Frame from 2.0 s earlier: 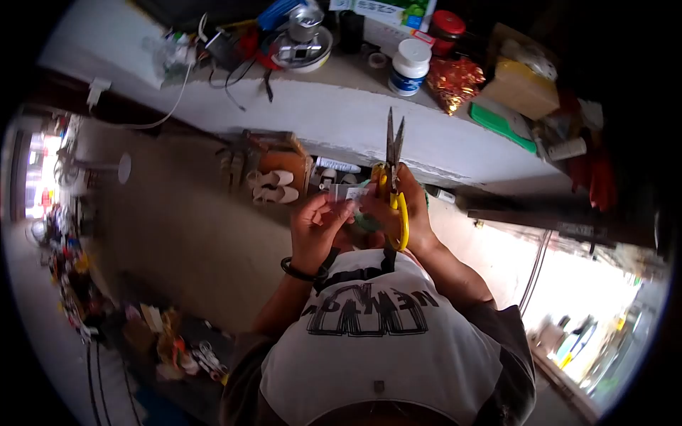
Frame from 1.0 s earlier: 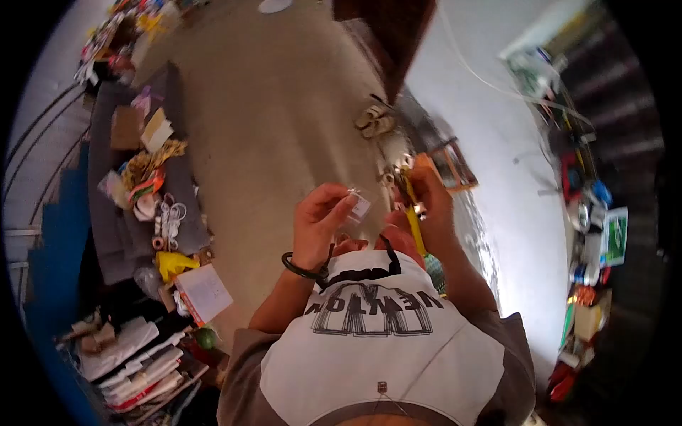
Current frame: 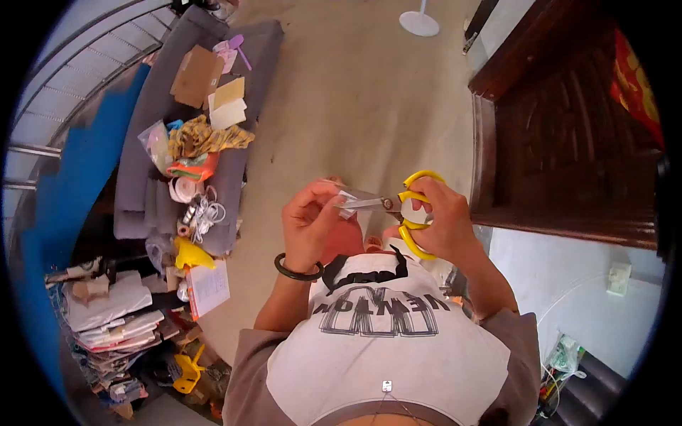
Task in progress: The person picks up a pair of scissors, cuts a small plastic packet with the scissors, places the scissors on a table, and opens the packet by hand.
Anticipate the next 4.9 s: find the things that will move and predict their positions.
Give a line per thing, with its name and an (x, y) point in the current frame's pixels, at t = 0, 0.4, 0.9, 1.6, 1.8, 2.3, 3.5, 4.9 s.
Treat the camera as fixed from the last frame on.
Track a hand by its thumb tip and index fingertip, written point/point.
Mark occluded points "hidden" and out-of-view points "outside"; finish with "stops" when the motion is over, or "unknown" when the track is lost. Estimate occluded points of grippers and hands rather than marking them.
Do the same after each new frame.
yellow-handled scissors: (399, 206) (363, 59) outside outside outside outside outside outside
small clear plastic packet with white label: (346, 203) (316, 46) outside outside outside outside outside outside
left hand: (341, 202)/(339, 194) (313, 46)/(313, 39) outside outside outside outside outside outside
right hand: (390, 234)/(414, 192) (358, 76)/(374, 49) (326, 5)/outside outside outside outside outside outside

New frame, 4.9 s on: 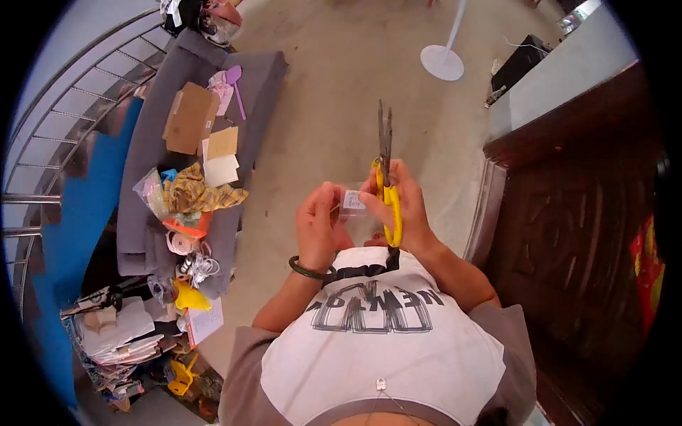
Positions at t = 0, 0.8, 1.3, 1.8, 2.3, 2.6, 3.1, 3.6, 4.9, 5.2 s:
yellow-handled scissors: (386, 176) (321, 3) outside outside outside outside outside outside outside outside
small clear plastic packet with white label: (353, 201) (293, 20) outside outside outside outside outside outside outside outside
left hand: (339, 190)/(342, 194) (288, 18)/(287, 20) outside outside outside outside outside outside outside outside
right hand: (362, 199)/(374, 177) (306, 10)/(314, 5) outside outside outside outside outside outside outside outside

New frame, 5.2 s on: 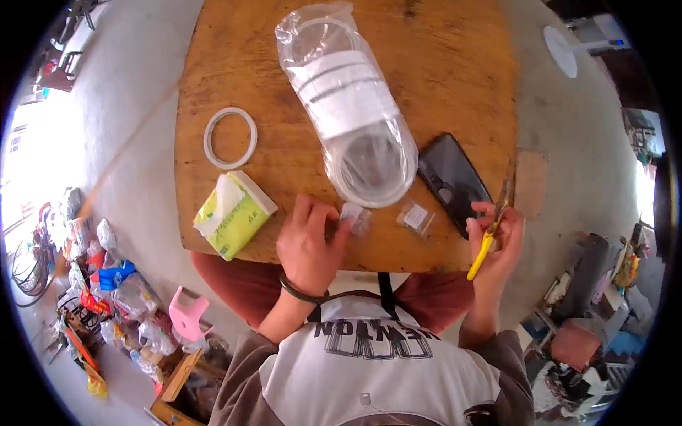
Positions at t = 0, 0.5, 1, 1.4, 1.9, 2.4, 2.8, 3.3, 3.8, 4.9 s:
yellow-handled scissors: (492, 228) (416, 324) (395, 373) (380, 371) (384, 371) (383, 369) (375, 370) (371, 367) (371, 372) (374, 374)
small clear plastic packet with white label: (355, 217) (368, 312) (347, 352) (336, 353) (344, 353) (345, 351) (342, 350) (340, 355) (334, 356) (345, 369)
left hand: (344, 224)/(330, 220) (363, 335)/(352, 306) (320, 365)/(325, 361) (322, 370)/(320, 364) (314, 366)/(320, 363) (332, 367)/(336, 367) (340, 364)/(345, 359) (333, 363)/(334, 358) (332, 371)/(333, 368) (336, 375)/(338, 373)
right hand: (471, 221)/(493, 210) (381, 333)/(399, 310) (366, 370)/(383, 355) (351, 368)/(368, 353) (353, 366)/(374, 353) (352, 364)/(372, 351) (350, 368)/(365, 352) (347, 367)/(362, 350) (342, 369)/(358, 357) (345, 372)/(360, 355)

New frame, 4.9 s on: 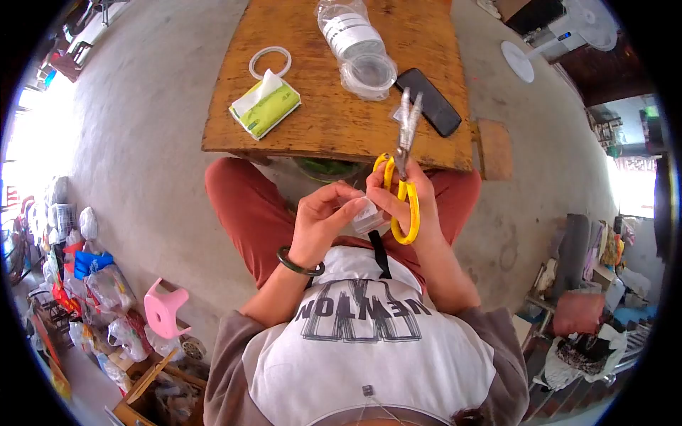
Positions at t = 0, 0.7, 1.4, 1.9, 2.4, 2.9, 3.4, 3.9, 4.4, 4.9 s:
yellow-handled scissors: (401, 170) (405, 173) (409, 172) (420, 173) (422, 174) (405, 175) (456, 98) (422, 77) stops
small clear plastic packet with white label: (367, 215) (359, 192) (362, 187) (370, 184) (372, 182) (362, 181) (329, 184) stops
left hand: (361, 201)/(362, 200) (340, 186)/(347, 189) (354, 194)/(356, 195) (354, 192)/(361, 200) (353, 195)/(359, 199) (350, 198)/(353, 199) (319, 201)/(321, 203) (321, 204)/(324, 205) (333, 206)/(334, 203) (333, 209)/(333, 207)
right hand: (370, 193)/(382, 170) (375, 195)/(385, 177) (380, 189)/(389, 177) (388, 187)/(398, 174) (391, 187)/(401, 175) (378, 185)/(393, 168) (453, 106)/(471, 97) (414, 92)/(414, 85) (347, 207)/(345, 194) (348, 206)/(344, 198)

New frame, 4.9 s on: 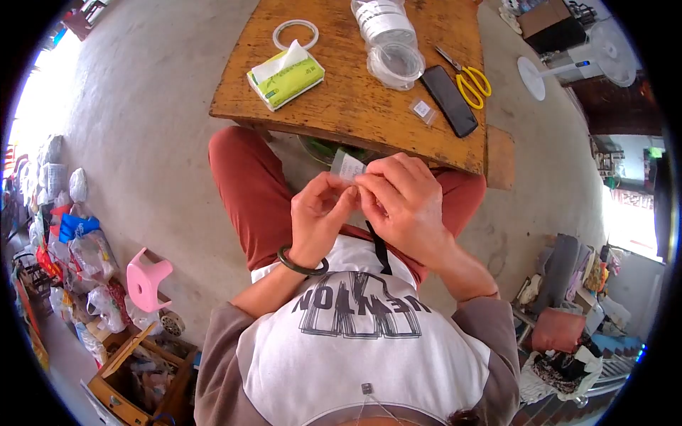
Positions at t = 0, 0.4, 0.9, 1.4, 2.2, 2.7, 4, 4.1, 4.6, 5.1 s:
small clear plastic packet with white label: (347, 166) (345, 171) (345, 172) (349, 170) (351, 174) (358, 176) (355, 184) (351, 183) (360, 151) (353, 153)
left hand: (352, 191)/(352, 189) (352, 192)/(352, 189) (352, 192)/(351, 190) (352, 194)/(352, 192) (349, 187)/(347, 191) (340, 181)/(344, 182) (337, 176)/(341, 180) (336, 173)/(343, 177) (329, 153)/(335, 155) (352, 156)/(346, 144)
right hand: (370, 190)/(369, 181) (368, 194)/(367, 183) (368, 197)/(369, 186) (371, 192)/(370, 181) (369, 185)/(374, 185) (374, 187)/(378, 188) (368, 197)/(372, 197) (367, 194)/(371, 194) (374, 160)/(376, 160) (367, 148)/(364, 141)

